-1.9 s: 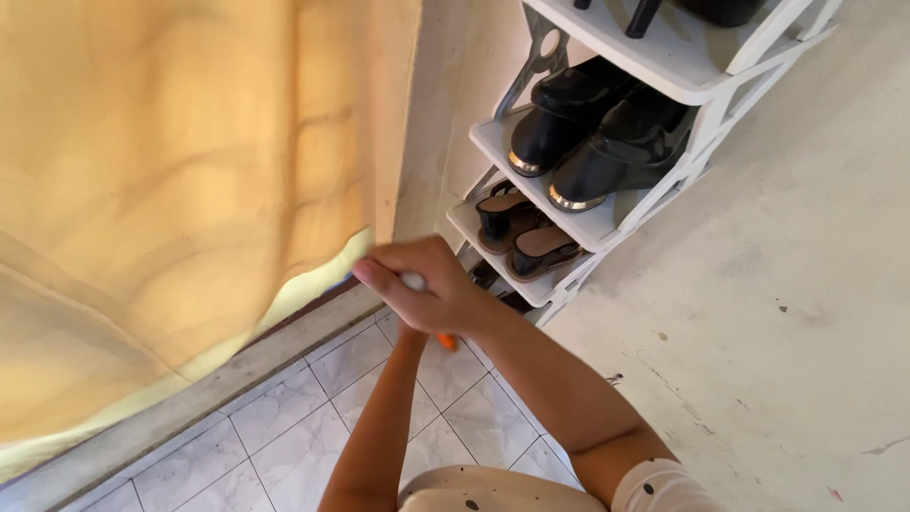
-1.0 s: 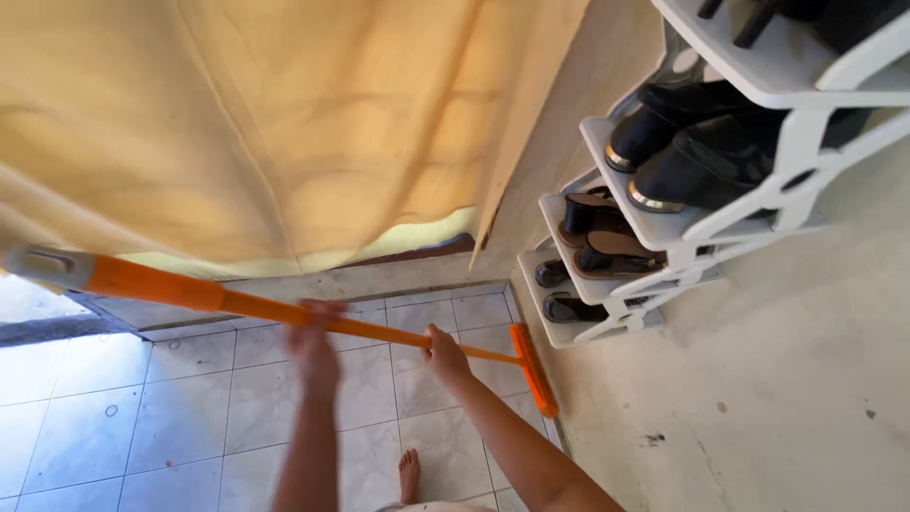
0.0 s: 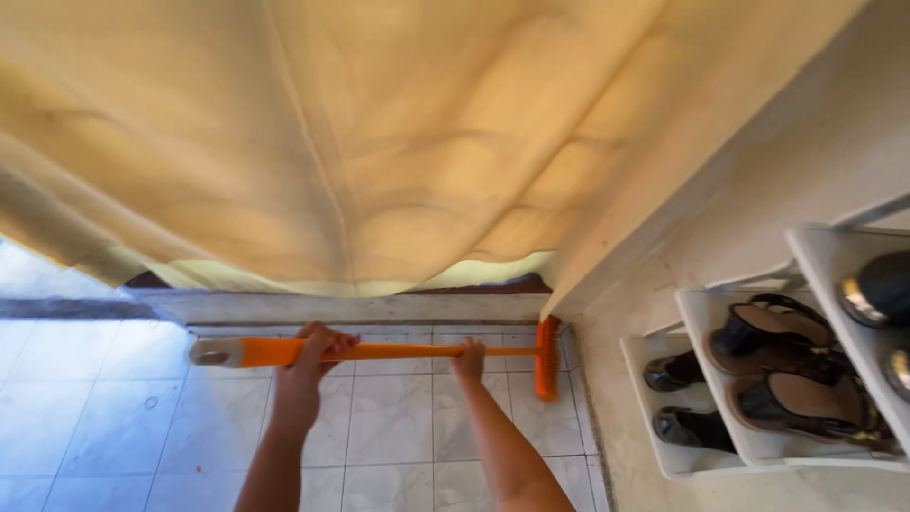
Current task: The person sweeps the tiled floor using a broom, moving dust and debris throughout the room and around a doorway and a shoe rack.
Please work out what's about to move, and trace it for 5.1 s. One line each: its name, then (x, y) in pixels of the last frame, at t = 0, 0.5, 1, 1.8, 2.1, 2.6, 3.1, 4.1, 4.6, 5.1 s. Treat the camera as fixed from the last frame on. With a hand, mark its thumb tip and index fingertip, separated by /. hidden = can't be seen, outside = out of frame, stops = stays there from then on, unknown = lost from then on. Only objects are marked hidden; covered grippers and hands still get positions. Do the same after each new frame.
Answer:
orange broom: (398, 351) (222, 399) (390, 413) outside (569, 510) (502, 479) outside (655, 423) (600, 329) (481, 306)
left hand: (323, 333)/(330, 348) (103, 430)/(105, 423) (358, 351)/(354, 367) (621, 475)/(606, 467) (537, 464)/(527, 461) (466, 434)/(463, 434) outside (624, 420)/(605, 424) (592, 337)/(580, 346) (472, 314)/(475, 308)
right hand: (452, 339)/(456, 337) (287, 376)/(289, 375) (410, 447)/(419, 442) outside outside (679, 505)/outside outside (827, 326)/(819, 366) (654, 244)/(663, 277) (609, 229)/(614, 250)

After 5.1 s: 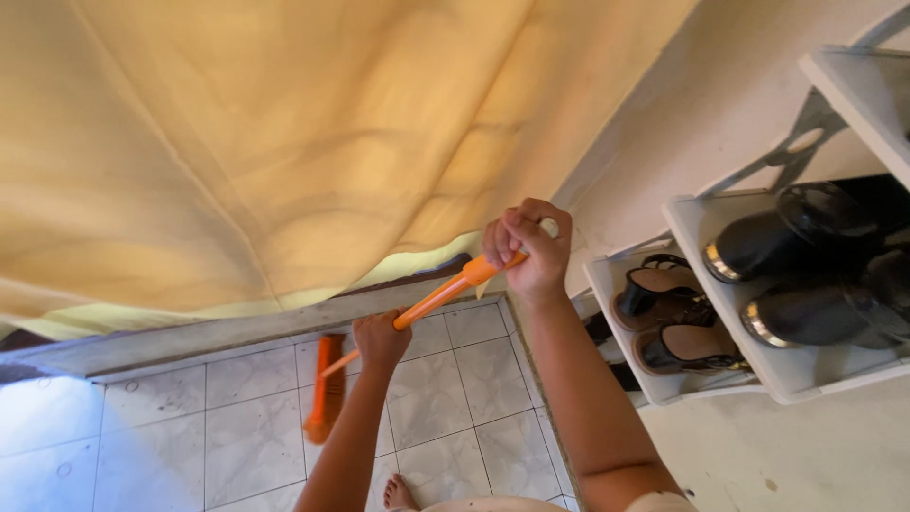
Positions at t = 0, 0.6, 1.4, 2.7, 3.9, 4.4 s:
orange broom: (417, 311) (463, 309) (361, 301) (414, 361) outside outside
left hand: (410, 320)/(411, 313) (471, 324)/(468, 324) (366, 314)/(361, 316) (418, 350)/(414, 354) (379, 466)/(388, 479) outside
right hand: (522, 214)/(531, 234) (467, 196)/(480, 230) (374, 135)/(403, 182) (393, 292)/(424, 327) outside outside

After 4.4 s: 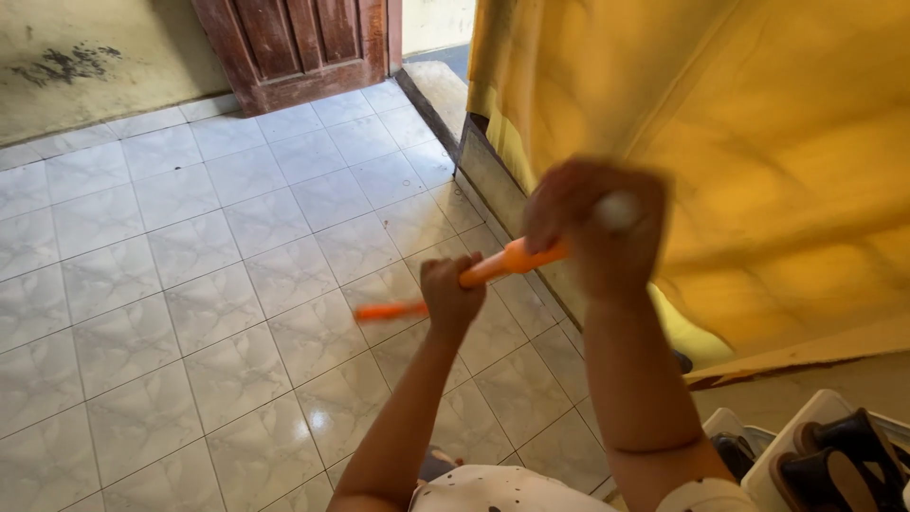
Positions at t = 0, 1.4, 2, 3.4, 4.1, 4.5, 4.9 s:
orange broom: (481, 272) (234, 293) (217, 200) (127, 125) (136, 68) (99, 92) (161, 68)
left hand: (476, 266)/(472, 271) (269, 323)/(255, 334) (281, 213)/(277, 210) (172, 176)/(181, 159) (215, 109)/(222, 115) (134, 143)/(152, 148) (221, 115)/(227, 116)
right hand: (552, 192)/(540, 198) (196, 183)/(218, 209) (121, 172)/(153, 181) outside (20, 20)/(48, 22) outside outside/(78, 6)

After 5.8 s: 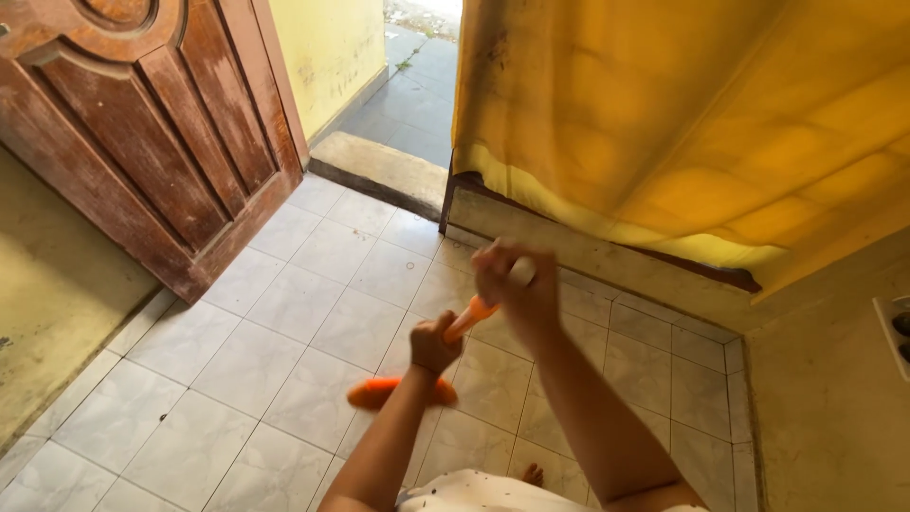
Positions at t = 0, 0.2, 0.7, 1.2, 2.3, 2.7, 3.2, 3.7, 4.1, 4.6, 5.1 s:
orange broom: (461, 324) (451, 303) (684, 287) (566, 270) (605, 240) (849, 213) (657, 189) (784, 131) (674, 166) (763, 80) (621, 142)
left hand: (458, 324)/(454, 322) (448, 290)/(440, 298) (631, 319)/(621, 320) (538, 266)/(528, 273) (568, 250)/(572, 244) (796, 267)/(783, 271) (620, 217)/(621, 213) (722, 175)/(714, 172) (625, 188)/(620, 190) (640, 204)/(599, 188) (573, 353)/(530, 383)
right hand: (486, 261)/(493, 273) (487, 297)/(500, 321) outside/(881, 176) (656, 258)/(659, 276) (711, 222)/(708, 239) outside (785, 134)/(777, 160) outside (788, 93)/(793, 113) outside/(787, 4) (574, 54)/(584, 67)

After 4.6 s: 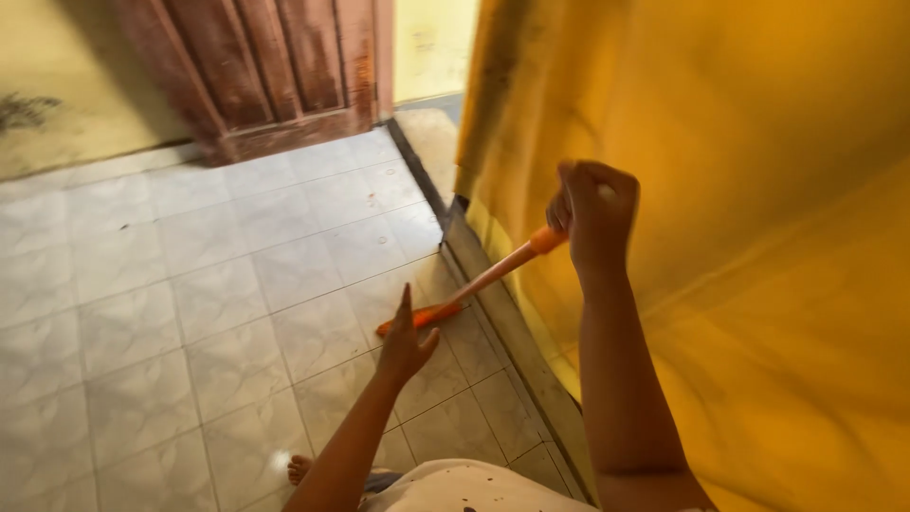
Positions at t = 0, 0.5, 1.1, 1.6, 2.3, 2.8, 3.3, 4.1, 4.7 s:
orange broom: (495, 272) (369, 240) (49, 287) outside outside outside outside outside outside
left hand: (439, 330)/(405, 283) (218, 399)/(144, 385) (37, 498)/outside outside outside outside outside outside outside
right hand: (573, 164)/(579, 201) (330, 119)/(352, 140) outside outside outside outside outside outside outside

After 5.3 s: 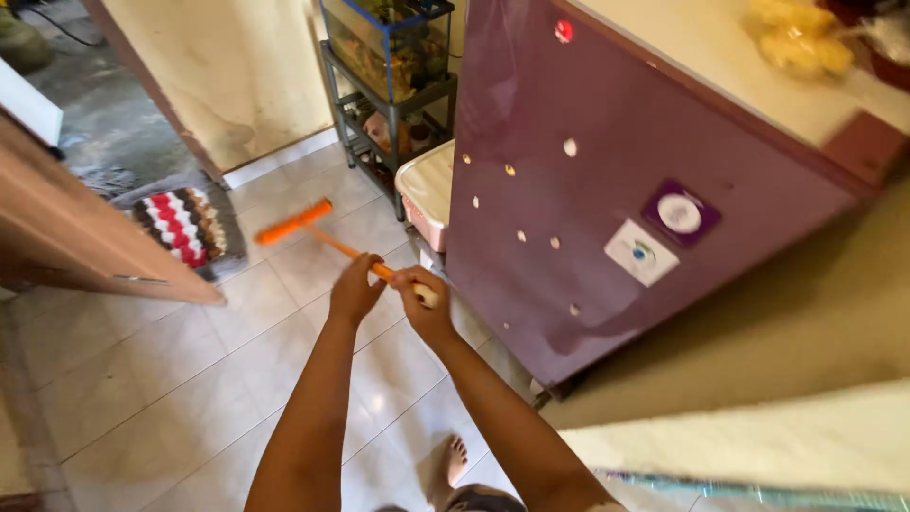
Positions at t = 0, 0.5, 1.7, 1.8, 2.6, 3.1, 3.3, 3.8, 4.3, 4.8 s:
orange broom: (373, 265) (365, 217) (327, 340) (305, 328) (365, 362) (436, 361) (466, 343) (404, 385) (394, 350) (474, 446)
left hand: (388, 280)/(383, 261) (365, 245)/(375, 228) (349, 361)/(343, 376) (340, 359)/(337, 374) (389, 390)/(394, 403) (438, 379)/(445, 395) (464, 373)/(463, 380) (401, 430)/(405, 433) (385, 395)/(389, 395) (449, 469)/(465, 480)
right hand: (402, 285)/(399, 290) (418, 225)/(411, 224) (295, 323)/(271, 342) (234, 277)/(217, 299) (340, 333)/(336, 340) (471, 397)/(452, 391) (489, 347)/(461, 331) (353, 342)/(340, 345) (380, 304)/(360, 302) (453, 419)/(441, 404)

